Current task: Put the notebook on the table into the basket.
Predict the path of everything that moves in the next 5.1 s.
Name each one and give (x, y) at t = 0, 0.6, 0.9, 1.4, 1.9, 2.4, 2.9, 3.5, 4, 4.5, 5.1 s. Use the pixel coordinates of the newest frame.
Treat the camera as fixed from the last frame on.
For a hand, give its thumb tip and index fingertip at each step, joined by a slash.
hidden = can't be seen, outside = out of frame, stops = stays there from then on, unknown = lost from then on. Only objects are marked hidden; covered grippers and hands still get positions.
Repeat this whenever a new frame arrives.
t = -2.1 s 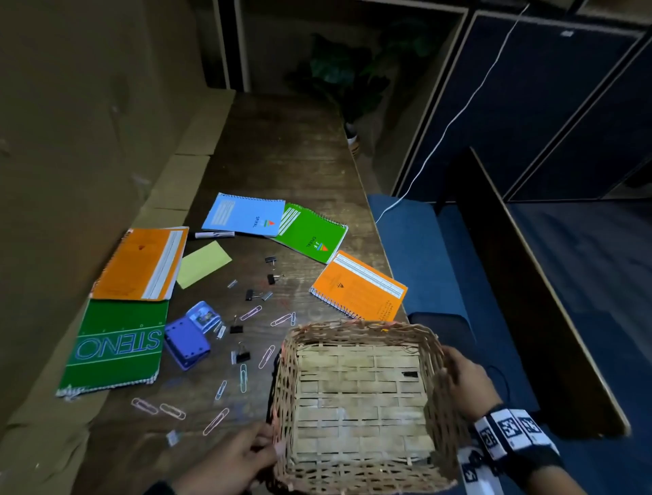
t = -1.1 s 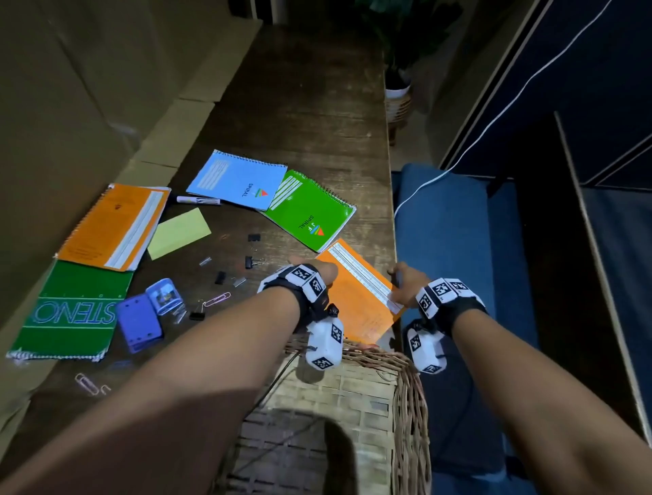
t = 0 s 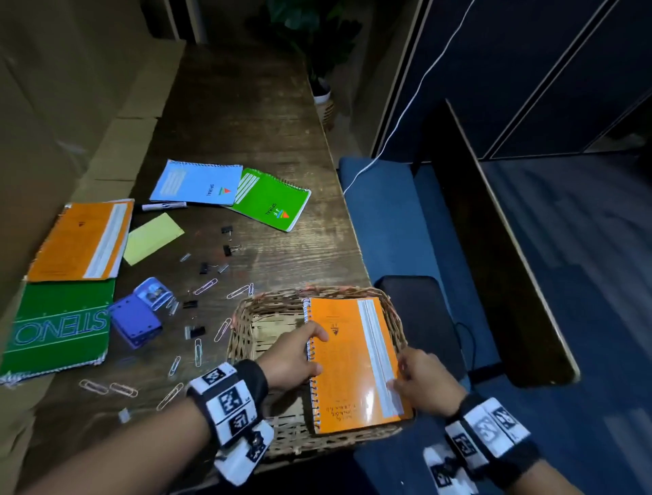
light green spiral notebook: (270, 199) (270, 199) (270, 199) (267, 198) (274, 210) (326, 260) (360, 366) (349, 359) (322, 338) stops
dark green steno pad: (59, 327) (59, 327) (59, 327) (59, 327) (59, 327) (59, 327) (59, 327) (59, 327) (59, 327) (54, 321) (47, 309)
left hand: (322, 365)/(327, 340) (317, 378)/(308, 362) (320, 371)/(315, 352) (259, 214)/(263, 214) (266, 226)/(271, 228) (302, 258)/(299, 241) (325, 343)/(319, 343) (320, 344)/(305, 355) (64, 323)/(60, 329) (7, 352)/(1, 362) outside
right hand: (392, 381)/(391, 371) (360, 377)/(346, 366) (345, 373)/(338, 360) (290, 198)/(297, 192) (303, 200)/(300, 198) (363, 275)/(365, 267) (400, 368)/(404, 361) (390, 357)/(380, 308) (168, 319)/(169, 311) (69, 345)/(89, 345) (117, 316)/(97, 312)

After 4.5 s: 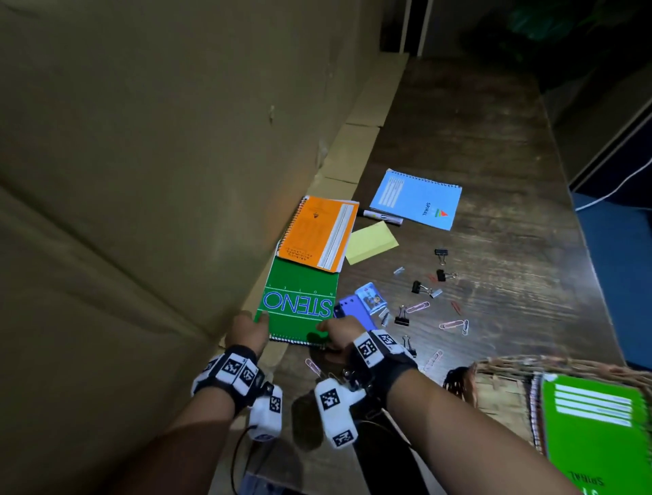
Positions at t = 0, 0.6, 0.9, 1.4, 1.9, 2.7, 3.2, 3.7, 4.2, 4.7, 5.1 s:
dark green steno pad: (298, 299) (332, 300) (480, 381) (637, 466) (622, 463) (622, 373) stops
orange spiral notebook: (319, 233) (319, 233) (319, 233) (319, 233) (319, 233) (323, 232) (340, 226) (583, 352) (641, 485) (629, 476) (639, 470)
left hand: (266, 313)/(256, 318) (277, 294)/(287, 291) (413, 342)/(423, 341) (572, 408)/(563, 405) (563, 409)/(553, 411) (305, 248)/(289, 238) (310, 229)/(314, 230) (523, 345)/(523, 357) (561, 488)/(546, 493) (574, 466)/(547, 408) (573, 445)/(541, 395)
right hand: (314, 327)/(320, 330) (382, 325)/(374, 318) (578, 444)/(558, 412) outside outside/(633, 445) (359, 245)/(356, 250) (363, 255)/(364, 250) (621, 418)/(629, 398) outside outside/(648, 425) outside/(638, 407)

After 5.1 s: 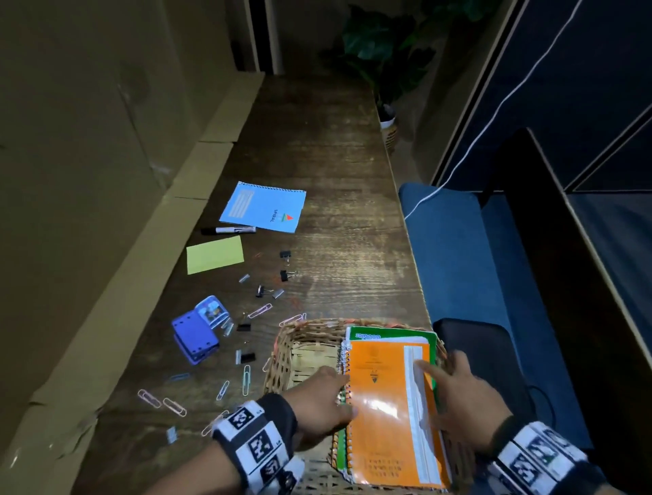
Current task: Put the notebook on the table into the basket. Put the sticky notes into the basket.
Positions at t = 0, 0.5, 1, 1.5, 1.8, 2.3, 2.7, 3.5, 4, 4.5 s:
orange spiral notebook: (393, 412) (410, 343) stops
light blue spiral notebook: (263, 207) (263, 207) (267, 211) (291, 181) (371, 253) (389, 415) (389, 412) (385, 406) stops
yellow sticky note pad: (215, 255) (215, 255) (215, 255) (215, 255) (215, 255) (215, 255) (215, 255) (215, 255) (210, 259) (291, 280)
left hand: (361, 406)/(351, 368) (245, 224)/(253, 226) (274, 226)/(262, 225) (286, 208)/(291, 206) (333, 256)/(329, 233) (343, 404)/(358, 391) (338, 417)/(362, 383) (159, 298)/(160, 300) (162, 305)/(160, 304) (198, 333)/(194, 326)
right hand: (422, 417)/(413, 358) (283, 125)/(296, 119) (289, 202)/(291, 194) (319, 175)/(318, 176) (418, 274)/(418, 271) (439, 439)/(443, 430) (444, 487)/(418, 431) (228, 252)/(234, 254) (221, 247)/(234, 241) (305, 299)/(308, 280)

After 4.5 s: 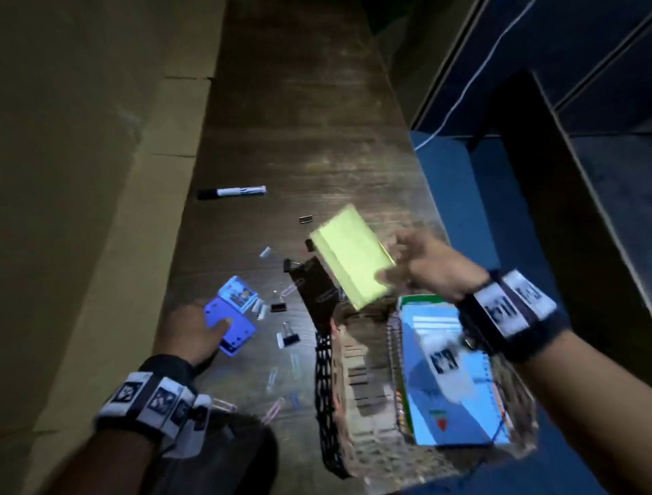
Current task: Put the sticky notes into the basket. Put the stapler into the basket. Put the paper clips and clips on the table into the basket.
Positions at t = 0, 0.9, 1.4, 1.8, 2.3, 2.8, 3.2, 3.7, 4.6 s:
yellow sticky note pad: (354, 256) (371, 408) stops
purple-blue hole punch: (229, 326) (312, 353) (404, 373) (400, 337) (385, 337) (383, 328) hidden hidden (367, 337)
small light blue stapler case: (238, 294) (238, 294) (238, 294) (238, 294) (238, 294) (238, 294) (238, 294) (219, 290) (379, 380)
left hand: (227, 320)/(217, 313) (295, 344)/(300, 327) (384, 357)/(395, 359) (380, 332)/(381, 332) (362, 320)/(365, 329) (361, 331)/(365, 329) (252, 340)/(260, 322) (166, 407)/(168, 403) (190, 430)/(190, 413)
right hand: (376, 277)/(378, 256) (404, 397)/(406, 364) (416, 364)/(417, 361) (401, 331)/(396, 311) (386, 335)/(401, 332) (376, 337)/(384, 317) (290, 299)/(289, 278) (216, 302)/(224, 283) (376, 383)/(357, 353)

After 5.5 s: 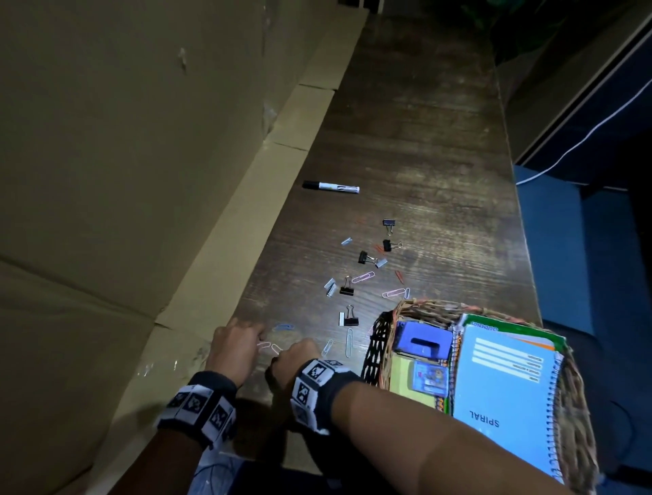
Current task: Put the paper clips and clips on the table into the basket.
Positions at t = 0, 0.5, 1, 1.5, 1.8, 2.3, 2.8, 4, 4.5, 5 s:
large pink paper clip: (263, 345) (263, 347) (265, 347) (382, 393) (404, 423) hidden hidden hidden hidden hidden
large pink paper clip: (277, 349) (277, 349) (277, 349) (277, 349) (277, 349) (277, 349) (283, 355) (315, 362) (408, 422) hidden
small pale paper clip: (327, 348) (327, 348) (327, 348) (327, 348) (327, 348) (327, 348) hidden (358, 360) hidden hidden
left hand: (260, 344)/(261, 342) (248, 354)/(257, 348) (259, 346)/(262, 347) (386, 391)/(388, 384) (382, 376)/(392, 378) (263, 353)/(269, 346) (272, 356)/(277, 352) (315, 372)/(313, 365) (375, 407)/(368, 412) (297, 391)/(307, 375)
right hand: (283, 400)/(290, 390) (291, 374)/(294, 375) (297, 368)/(304, 361) (438, 388)/(421, 377) (440, 403)/(431, 387) (351, 364)/(340, 347) (300, 329)/(305, 332) (363, 367)/(356, 368) (442, 411)/(436, 414) (290, 337)/(287, 325)

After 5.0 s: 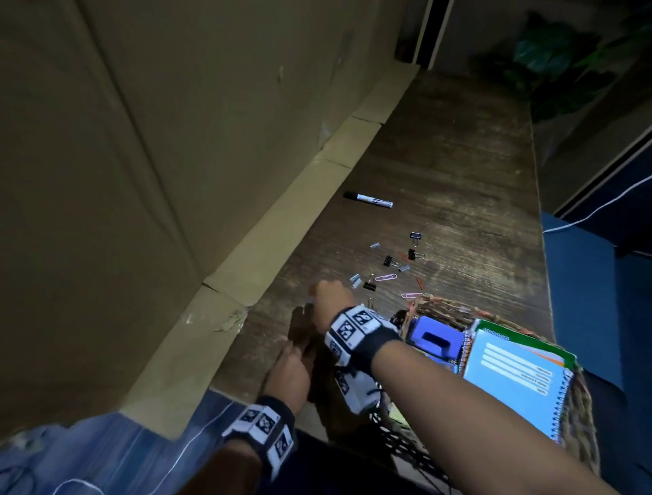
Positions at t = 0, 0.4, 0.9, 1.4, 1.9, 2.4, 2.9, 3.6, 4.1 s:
large pale green paper clip: (367, 329) (367, 329) (367, 329) (367, 329) (367, 329) hidden hidden (443, 366) (410, 388)
small silver staple strip: (294, 353) (289, 356) (283, 359) (406, 395) (422, 406) hidden hidden hidden hidden
small blue paper clip: (357, 353) (357, 353) (357, 353) (357, 353) (335, 346) (316, 339) (298, 333) (405, 384) hidden
left hand: (313, 362)/(324, 352) (283, 370)/(291, 354) (279, 357)/(290, 357) (404, 389)/(409, 396) (380, 358)/(389, 353) (354, 366)/(358, 362) (286, 332)/(301, 335) (404, 367)/(407, 373) (375, 306)/(368, 304)
right hand: (317, 306)/(316, 298) (314, 317)/(314, 317) (324, 339)/(325, 336) (442, 391)/(428, 391) (438, 354)/(431, 346) (361, 313)/(366, 313) (356, 324)/(362, 318) (452, 376)/(446, 370) (465, 313)/(458, 310)

